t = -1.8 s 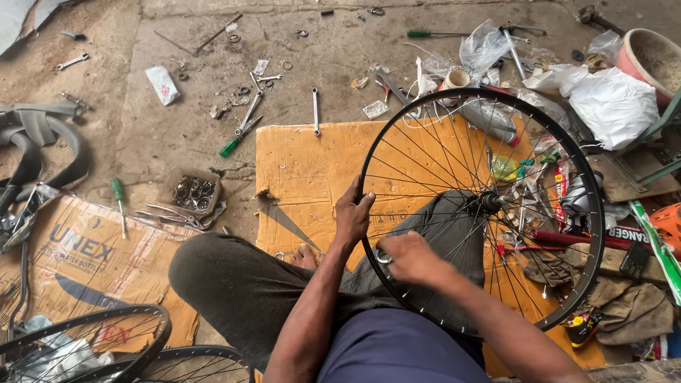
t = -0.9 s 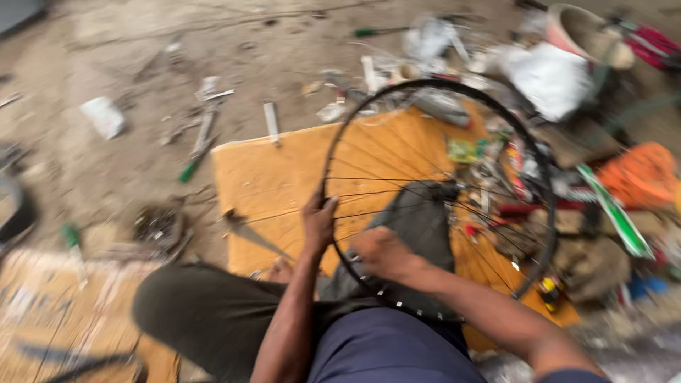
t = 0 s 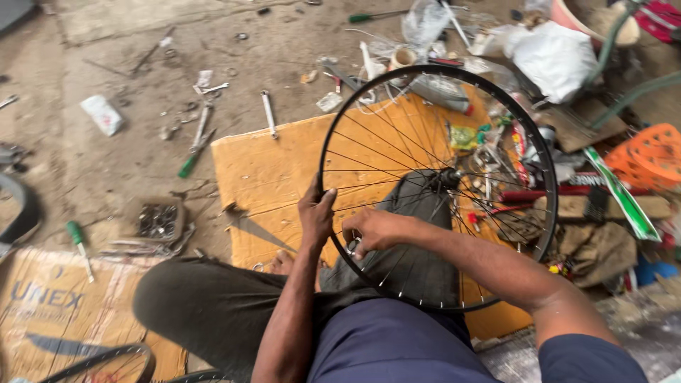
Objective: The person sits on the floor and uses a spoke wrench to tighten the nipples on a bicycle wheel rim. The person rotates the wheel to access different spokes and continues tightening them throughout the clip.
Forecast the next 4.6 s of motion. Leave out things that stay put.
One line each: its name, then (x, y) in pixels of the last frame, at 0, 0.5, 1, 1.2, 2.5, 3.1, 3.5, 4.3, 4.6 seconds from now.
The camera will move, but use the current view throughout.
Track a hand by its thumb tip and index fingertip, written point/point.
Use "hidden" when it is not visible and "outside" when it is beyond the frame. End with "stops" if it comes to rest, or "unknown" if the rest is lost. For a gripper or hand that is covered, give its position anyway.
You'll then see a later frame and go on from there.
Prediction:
black spoked bicycle wheel: (442, 183) (446, 183) (409, 173) (397, 172) (428, 178) (432, 180) (434, 182) stops
small round metal spoke wrench: (353, 245) (358, 245) (340, 255) (340, 255) (355, 249) (356, 251) (357, 250) (346, 237) (348, 248)
left hand: (332, 192)/(321, 173) (337, 194)/(323, 173) (305, 204)/(288, 188) (298, 213)/(276, 196) (325, 200)/(306, 179) (329, 200)/(310, 178) stops
right hand: (359, 258)/(352, 242) (365, 263)/(358, 246) (349, 250)/(341, 247) (345, 257)/(338, 252) (351, 257)/(349, 243) (353, 258)/(352, 247) (353, 258)/(353, 246) (350, 239)/(346, 234) (350, 256)/(340, 238)

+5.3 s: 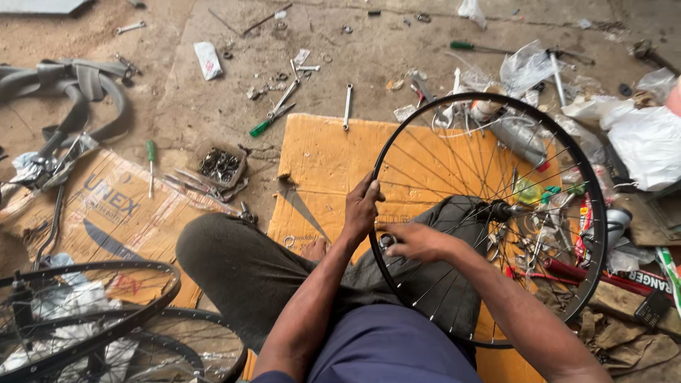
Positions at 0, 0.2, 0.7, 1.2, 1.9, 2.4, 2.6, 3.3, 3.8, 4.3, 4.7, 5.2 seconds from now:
left hand: (376, 183)/(375, 169) (376, 183)/(375, 168) (387, 190)/(377, 169) (385, 191)/(376, 169) (382, 189)/(373, 167) (367, 181)/(373, 173) (363, 184)/(367, 174) (351, 188)/(362, 184) (381, 188)/(372, 169) (381, 185)/(376, 168) (385, 188)/(379, 170) (386, 190)/(377, 169)
right hand: (387, 253)/(378, 228) (384, 243)/(389, 243) (391, 255)/(384, 240) (389, 252)/(390, 244) (392, 238)/(393, 243) (388, 256)/(387, 234) (394, 247)/(399, 238) (389, 245)/(396, 241) (388, 246)/(388, 237) (384, 251)/(385, 245) (389, 245)/(387, 242) (397, 243)/(393, 238)

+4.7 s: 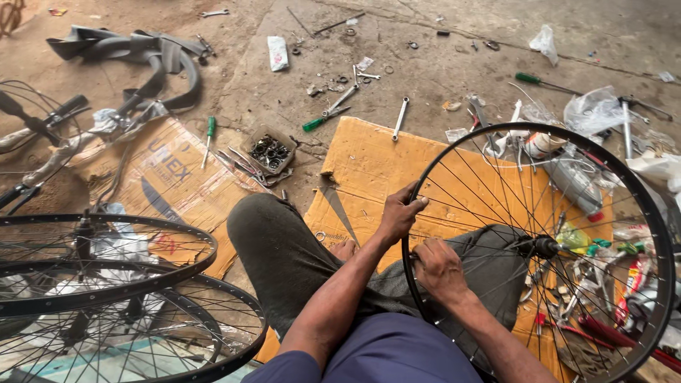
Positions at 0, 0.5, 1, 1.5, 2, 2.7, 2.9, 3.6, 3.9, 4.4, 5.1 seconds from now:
small round metal spoke wrench: (414, 255) (421, 254) (420, 257) (417, 256) (427, 257) (420, 254) (422, 257) (427, 254) (423, 261) (422, 258) (430, 261)
right hand: (420, 257)/(419, 253) (428, 256)/(425, 250) (422, 255)/(420, 246) (425, 257)/(425, 255) (434, 267)/(434, 260) (425, 264)/(428, 254) (427, 266)/(427, 253) (429, 273)/(430, 265) (430, 266)/(431, 261) (430, 263)/(428, 254) (429, 271)/(428, 249)

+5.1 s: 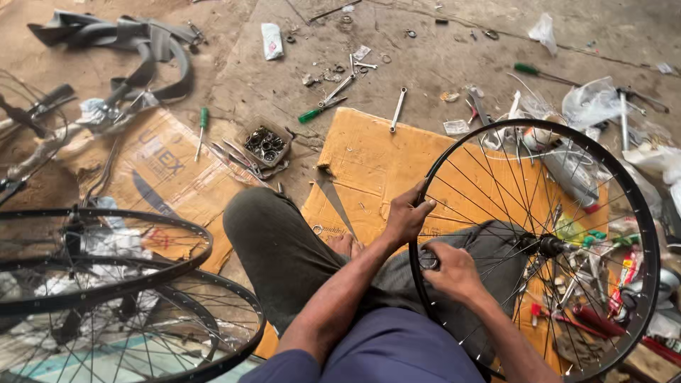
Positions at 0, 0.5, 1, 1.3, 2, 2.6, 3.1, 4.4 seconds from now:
small round metal spoke wrench: (428, 260) (425, 257) (428, 258) (428, 262) (417, 246) (420, 253) stops
right hand: (427, 270)/(426, 248) (436, 254)/(429, 247) (428, 260)/(425, 252) (427, 268)/(429, 257) (421, 249)/(421, 243) (421, 270)/(418, 245) (426, 261)/(430, 249) (422, 263)/(424, 242)

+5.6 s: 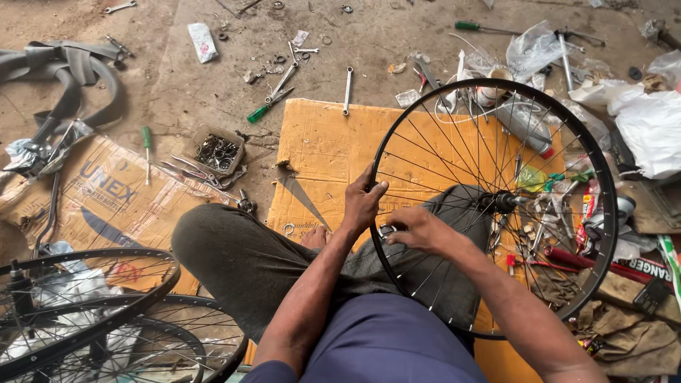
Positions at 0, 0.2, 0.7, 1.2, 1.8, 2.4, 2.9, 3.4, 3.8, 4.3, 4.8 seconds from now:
black spoked bicycle wheel: (498, 204) (500, 206) (496, 206) (494, 202) (489, 196) (490, 202) (422, 137) (375, 157) (368, 149) (364, 153) (381, 164)
small round metal spoke wrench: (387, 231) (383, 231) (387, 239) (390, 233) (367, 219) (380, 233) hidden hidden hidden hidden hidden
left hand: (386, 184)/(375, 162) (385, 183)/(375, 159) (384, 183)/(373, 161) (369, 172)/(367, 159) (348, 169)/(355, 161) (382, 185)/(367, 158) (408, 140)/(391, 92) (336, 171)/(332, 165) (352, 208)/(359, 211) (353, 212)/(355, 198) (359, 193)/(354, 165)
right hand: (393, 241)/(394, 228) (395, 236)/(392, 230) (390, 250)/(383, 230) (390, 231)/(385, 221) (378, 222)/(371, 219) (385, 238)/(382, 228) (365, 210)/(372, 187) (360, 186)/(368, 168) (355, 167)/(362, 150) (346, 172)/(358, 164) (378, 185)/(388, 181)

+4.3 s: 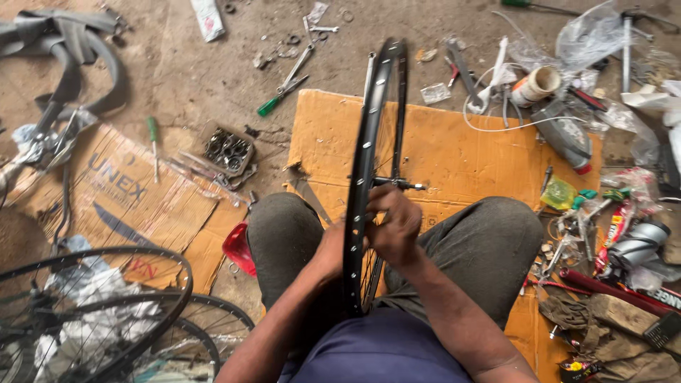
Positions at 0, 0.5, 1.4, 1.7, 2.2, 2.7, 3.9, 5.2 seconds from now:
black spoked bicycle wheel: (378, 181) (396, 194) (421, 186) (427, 178) (425, 177) (419, 175) (414, 175) (393, 170)
left hand: (363, 237)/(366, 222) (371, 218)/(367, 185) (414, 218)/(399, 170) (405, 149)/(388, 172) (398, 148)/(388, 169) (397, 147)/(385, 169) (398, 148)/(387, 165) (380, 214)/(382, 222)
right hand: (353, 213)/(368, 207) (390, 229)/(401, 225) (429, 201)/(438, 189) (446, 145)/(440, 169) (438, 146)/(433, 163) (435, 163)/(437, 175) (430, 157)/(433, 166) (431, 150)/(437, 161)

